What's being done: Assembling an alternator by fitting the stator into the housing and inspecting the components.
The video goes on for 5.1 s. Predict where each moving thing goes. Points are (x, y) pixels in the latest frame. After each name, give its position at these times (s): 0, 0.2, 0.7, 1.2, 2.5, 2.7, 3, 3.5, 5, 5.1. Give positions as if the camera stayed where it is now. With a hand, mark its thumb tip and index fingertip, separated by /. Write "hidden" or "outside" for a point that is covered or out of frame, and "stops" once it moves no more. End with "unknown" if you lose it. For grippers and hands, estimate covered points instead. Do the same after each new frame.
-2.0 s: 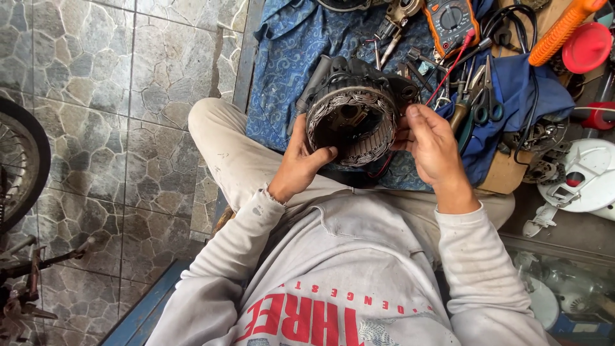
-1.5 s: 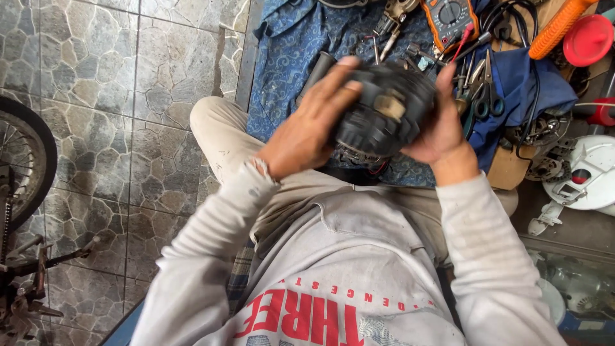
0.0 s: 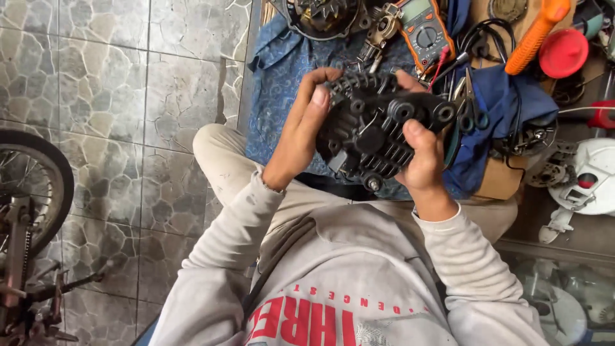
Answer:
black alternator housing with stator: (375, 130) (375, 134) (365, 143) (386, 120) (374, 107) (371, 116) (364, 131) (359, 164) (371, 140) (370, 139)
left hand: (322, 88)/(340, 71) (328, 104)/(340, 82) (322, 133)/(334, 94) (285, 87)/(335, 90) (357, 125)/(335, 74) (358, 128)/(342, 71) (354, 134)/(335, 96) (358, 130)/(332, 106) (335, 110)/(341, 89) (331, 109)/(339, 90)
right hand: (413, 126)/(405, 76) (412, 135)/(407, 79) (374, 162)/(378, 92) (422, 122)/(416, 88) (382, 131)/(403, 82) (373, 138)/(400, 85) (364, 142)/(376, 107) (368, 143)/(369, 123) (388, 137)/(384, 115) (394, 135)/(387, 117)

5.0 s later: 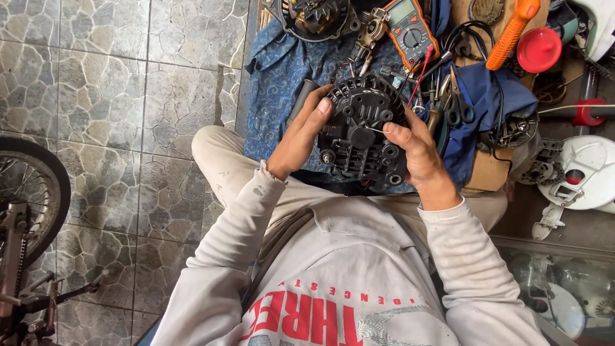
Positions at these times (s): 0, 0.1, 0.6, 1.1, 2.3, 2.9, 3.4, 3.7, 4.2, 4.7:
black alternator housing with stator: (363, 130) (362, 129) (365, 128) (379, 126) (349, 112) (350, 112) (351, 115) (349, 115) (358, 127) (389, 95)
left hand: (328, 100)/(334, 83) (324, 99)/(331, 84) (311, 112)/(325, 91) (319, 135)/(336, 98) (331, 133)/(325, 121) (336, 144)/(334, 137) (335, 145)/(335, 138) (329, 145)/(327, 125) (336, 108)/(340, 54) (348, 70)/(354, 43)
right hand: (379, 125)/(376, 107) (386, 124)/(379, 109) (408, 124)/(393, 117) (407, 114)/(377, 118) (365, 137)/(389, 94) (356, 116)/(384, 82) (381, 119)/(393, 94) (357, 160)/(393, 98) (420, 141)/(408, 102) (483, 107)/(469, 45)

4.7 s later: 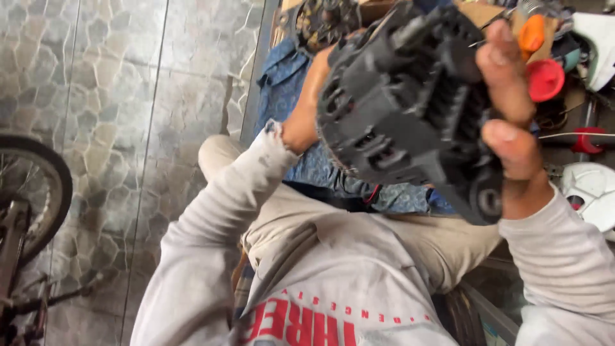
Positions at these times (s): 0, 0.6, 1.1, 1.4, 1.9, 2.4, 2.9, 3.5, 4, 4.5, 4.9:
black alternator housing with stator: (408, 101) (425, 106) (450, 62) (456, 49) (430, 84) (423, 100) (460, 56) (400, 124) (396, 111) (393, 125) (380, 123)
left hand: (370, 76)/(377, 51) (369, 64)/outside (383, 66)/(393, 12) (381, 70)/(381, 45) (391, 80)/outside (395, 83)/(407, 24) (392, 101)/(397, 47) (337, 162)/(367, 69) (350, 140)/(367, 61) (359, 120)/(363, 76) (346, 124)/(345, 78)
right hand: (498, 116)/(489, 57) (527, 145)/(532, 81) (426, 119)/outside (426, 145)/(530, 29) (421, 161)/(528, 74) (458, 148)/(513, 106) (453, 148)/(538, 4) (419, 167)/(445, 114) (421, 160)/(441, 86) (417, 152)/(447, 133) (400, 165)/(421, 127)

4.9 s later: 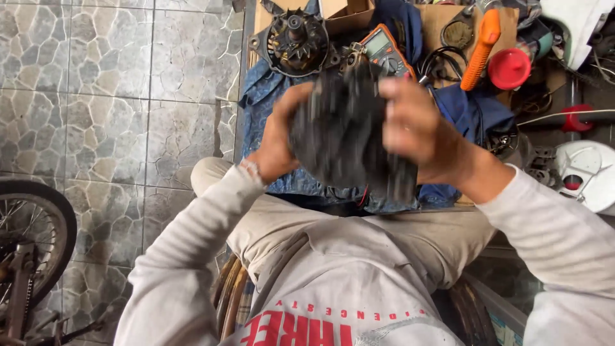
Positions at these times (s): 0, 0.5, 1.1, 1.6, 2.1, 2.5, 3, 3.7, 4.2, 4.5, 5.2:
black alternator housing with stator: (351, 130) (365, 91) (357, 131) (348, 156) (347, 162) (339, 168) (337, 173) (349, 173) (346, 168) (346, 166) (348, 160)
thin metal tweezers: hidden hidden hidden hidden hidden hidden hidden hidden (398, 162) (395, 156) (424, 130)
left hand: (323, 134)/(315, 93) (322, 126)/(327, 112) (335, 148)/(328, 149) (335, 176)/(330, 158) (332, 180)/(334, 165) (317, 174)/(326, 162) (317, 171)/(322, 155) (333, 164)/(346, 139) (327, 155)/(343, 137) (325, 159)/(339, 134) (327, 153)/(335, 135)
right hand: (376, 167)/(384, 129) (381, 148)/(380, 59) (374, 154)/(375, 117) (365, 168)/(369, 147) (348, 180)/(368, 168) (411, 137)/(396, 160) (385, 144)/(386, 125) (382, 165)/(384, 153) (376, 163)/(381, 149) (373, 158)/(377, 142) (428, 116)/(416, 124)

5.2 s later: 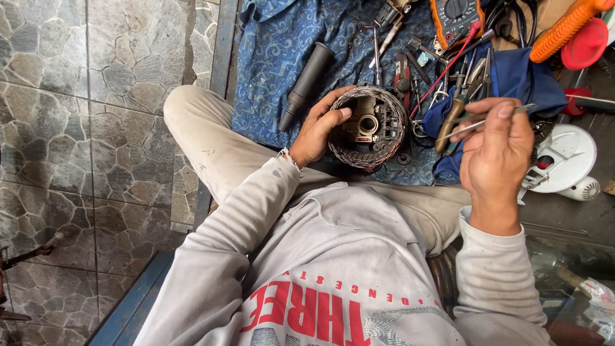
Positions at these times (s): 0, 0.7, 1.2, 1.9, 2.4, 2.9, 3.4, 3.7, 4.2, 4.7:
black alternator housing with stator: (367, 127) (362, 129) (371, 125) (364, 126) (365, 124) (378, 126) (382, 124) (362, 115) (367, 113) (371, 130)
thin metal tweezers: (488, 121) (460, 115) (471, 110) (463, 116) (429, 133) (452, 135) (455, 91) (417, 68) (414, 55) (437, 73)
left hand: (343, 115)/(355, 89) (337, 115)/(353, 92) (348, 113)/(357, 89) (339, 115)/(353, 90) (337, 115)/(347, 88) (350, 128)/(353, 99) (340, 126)/(369, 129) (326, 110)/(359, 128) (377, 162)/(321, 91) (345, 140)/(345, 89)
right hand: (504, 107)/(478, 109) (455, 118)/(459, 106) (464, 110)/(469, 101) (457, 118)/(462, 107) (416, 134)/(413, 120) (413, 148)/(432, 109) (435, 88)/(435, 91) (404, 69)/(424, 90) (391, 49)/(422, 82) (407, 75)/(415, 94)

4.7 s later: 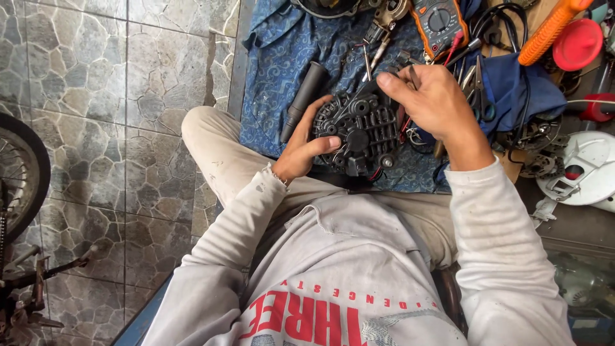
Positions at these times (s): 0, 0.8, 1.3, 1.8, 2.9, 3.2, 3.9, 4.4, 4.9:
black alternator housing with stator: (357, 133) (362, 134) (355, 135) (356, 139) (362, 120) (359, 122) (358, 122) (356, 125) (352, 126)
thin metal tweezers: (413, 76) (407, 107) (404, 125) (413, 123) (385, 73) (395, 86) (389, 87) (385, 88) (384, 93)
left hand: (333, 142)/(333, 98) (325, 125)/(343, 98) (320, 128)/(341, 103) (329, 127)/(341, 96) (331, 117)/(343, 113) (337, 125)/(337, 109) (330, 123)/(338, 109) (332, 128)/(334, 108) (327, 129)/(339, 105)
right hand: (385, 79)/(396, 97) (399, 113)/(399, 138) (378, 124)/(387, 123) (381, 133)/(386, 106) (381, 77)/(375, 88) (372, 87)/(367, 84) (366, 77)/(365, 94) (361, 87)/(358, 87) (356, 94)/(362, 83)

